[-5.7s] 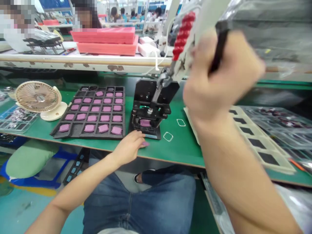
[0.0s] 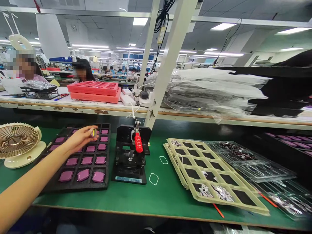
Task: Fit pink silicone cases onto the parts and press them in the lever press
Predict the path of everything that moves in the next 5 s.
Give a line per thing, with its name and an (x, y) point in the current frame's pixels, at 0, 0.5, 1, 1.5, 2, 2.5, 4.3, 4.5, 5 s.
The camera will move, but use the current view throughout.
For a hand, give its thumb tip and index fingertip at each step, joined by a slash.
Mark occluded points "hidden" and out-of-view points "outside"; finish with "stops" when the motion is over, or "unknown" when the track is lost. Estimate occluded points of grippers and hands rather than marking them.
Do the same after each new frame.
black tweezers: hidden outside outside outside outside outside hidden (159, 179) outside
pink watch case: (94, 133) (108, 223) (113, 230) (114, 232) (113, 231) (114, 233) outside (113, 232) outside
left hand: (95, 128)/(97, 128) (104, 216)/(111, 204) (109, 225)/(115, 213) (109, 227)/(115, 215) (109, 225)/(115, 215) (110, 228)/(116, 216) (112, 228)/(116, 224) (110, 224)/(114, 213) (115, 227)/(120, 220)

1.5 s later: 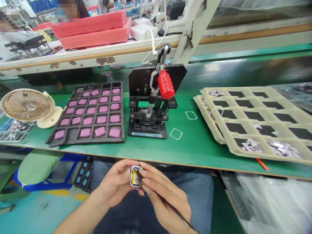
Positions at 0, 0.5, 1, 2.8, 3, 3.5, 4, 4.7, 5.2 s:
black tweezers: (168, 204) (166, 207) (165, 206) hidden (194, 133) (183, 187) outside (305, 141) outside
pink watch case: (136, 176) (136, 175) (137, 177) (138, 182) (136, 175) (140, 180) (153, 186) (152, 194) (152, 193)
left hand: (131, 173)/(136, 164) (131, 172)/(136, 164) (131, 174)/(137, 165) (134, 172)/(138, 169) (132, 170)/(136, 162) (137, 172)/(142, 167) (154, 181)/(150, 174) (154, 189)/(151, 182) (153, 186)/(151, 181)

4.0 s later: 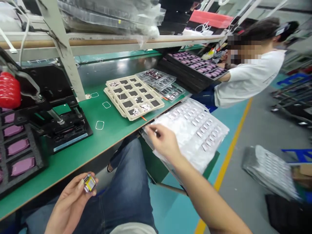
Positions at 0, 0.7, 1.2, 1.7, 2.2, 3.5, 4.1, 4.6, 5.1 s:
black tweezers: (157, 133) (147, 100) (152, 95) (118, 151) (108, 172) (97, 183) (173, 152) (212, 146) (153, 150)
pink watch case: (89, 183) (91, 191) (90, 190) (84, 177) (79, 180) (83, 185) (107, 185) (112, 184) (101, 182)
pink case cover: hidden hidden hidden hidden hidden hidden hidden (206, 147) (141, 149)
tiny insert part: hidden hidden (145, 97) (103, 157) (90, 175) hidden hidden hidden hidden
left hand: (85, 180)/(86, 175) (88, 187)/(90, 181) (86, 185)/(89, 180) (79, 175)/(83, 170) (74, 177)/(77, 172) (81, 187)/(78, 180) (105, 184)/(103, 178) (111, 182)/(110, 176) (96, 183)/(101, 168)
right hand: (146, 129)/(144, 128) (143, 105)/(146, 105) (143, 97)/(144, 100) (103, 159)/(103, 155) (93, 177)/(90, 174) (88, 190)/(84, 173) (169, 152)/(164, 148) (203, 147)/(208, 150) (135, 153)/(134, 146)

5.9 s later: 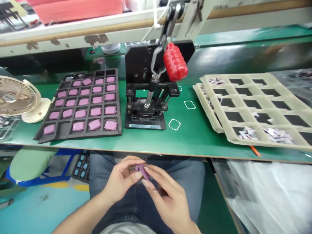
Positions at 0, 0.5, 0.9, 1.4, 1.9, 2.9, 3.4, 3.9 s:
press lever with red handle: (175, 62) (175, 62) (175, 62) (175, 62) (175, 62) (175, 62) (175, 62) outside
black tweezers: (158, 187) (159, 195) (162, 203) (153, 208) (149, 203) (160, 180) (223, 95) hidden
pink watch case: (139, 170) (138, 173) (140, 175) (138, 173) (140, 169) (143, 179) (150, 142) (146, 139)
pink case cover: (144, 172) (140, 173) (141, 175) (139, 173) (140, 169) (143, 179) (150, 142) (146, 139)
left hand: (142, 174)/(143, 163) (139, 183)/(136, 162) (139, 186)/(137, 167) (140, 185)/(135, 164) (141, 179)/(136, 162) (137, 179)/(146, 173) (148, 145)/(152, 140) (146, 139)/(149, 136)
right hand: (146, 181)/(144, 170) (142, 181)/(141, 173) (144, 184)/(142, 177) (146, 185)/(140, 175) (148, 182)/(140, 171) (146, 169)/(144, 185) (172, 98)/(192, 50) (217, 50)/(188, 57)

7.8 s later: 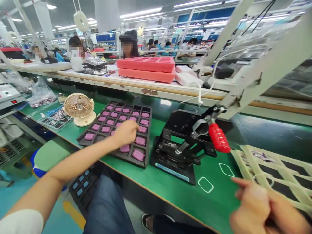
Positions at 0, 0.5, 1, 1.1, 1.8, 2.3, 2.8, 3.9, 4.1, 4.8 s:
black tweezers: hidden hidden hidden (205, 226) outside outside outside outside outside outside
pink watch case: hidden (122, 103) (133, 144) (140, 166) (158, 204) (158, 206) (155, 199) (163, 229) (162, 232) (167, 218)
left hand: (132, 130)/(138, 131) (127, 104)/(124, 103) (131, 139)/(135, 133) (136, 161)/(142, 156) (153, 200)/(158, 189) (153, 200)/(158, 191) (150, 194)/(156, 188) (161, 219)/(159, 214) (162, 221)/(160, 218) (165, 213)/(163, 201)

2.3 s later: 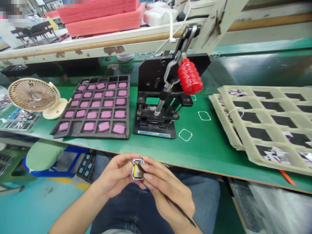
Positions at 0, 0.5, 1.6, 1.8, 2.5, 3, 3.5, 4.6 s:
black tweezers: (171, 201) (205, 185) (305, 154) (294, 148) outside (170, 213) (161, 208) (159, 199)
pink watch case: (138, 169) (137, 163) (149, 183) (148, 186) (151, 174) (143, 168) (144, 170) (141, 178)
tiny insert part: hidden hidden hidden hidden (271, 143) (149, 175) (148, 176) hidden
left hand: (132, 166)/(137, 156) (132, 160)/(137, 153) (146, 176)/(146, 172) (146, 178)/(146, 175) (147, 172)/(148, 161) (143, 168)/(139, 160) (147, 175)/(140, 165) (138, 184)/(140, 171)
right hand: (148, 180)/(144, 178) (182, 165)/(186, 159) (282, 157)/(290, 160) (276, 155)/(278, 154) (263, 144)/(258, 139) (155, 182)/(151, 180) (151, 184)/(150, 181) (146, 189)/(146, 172)

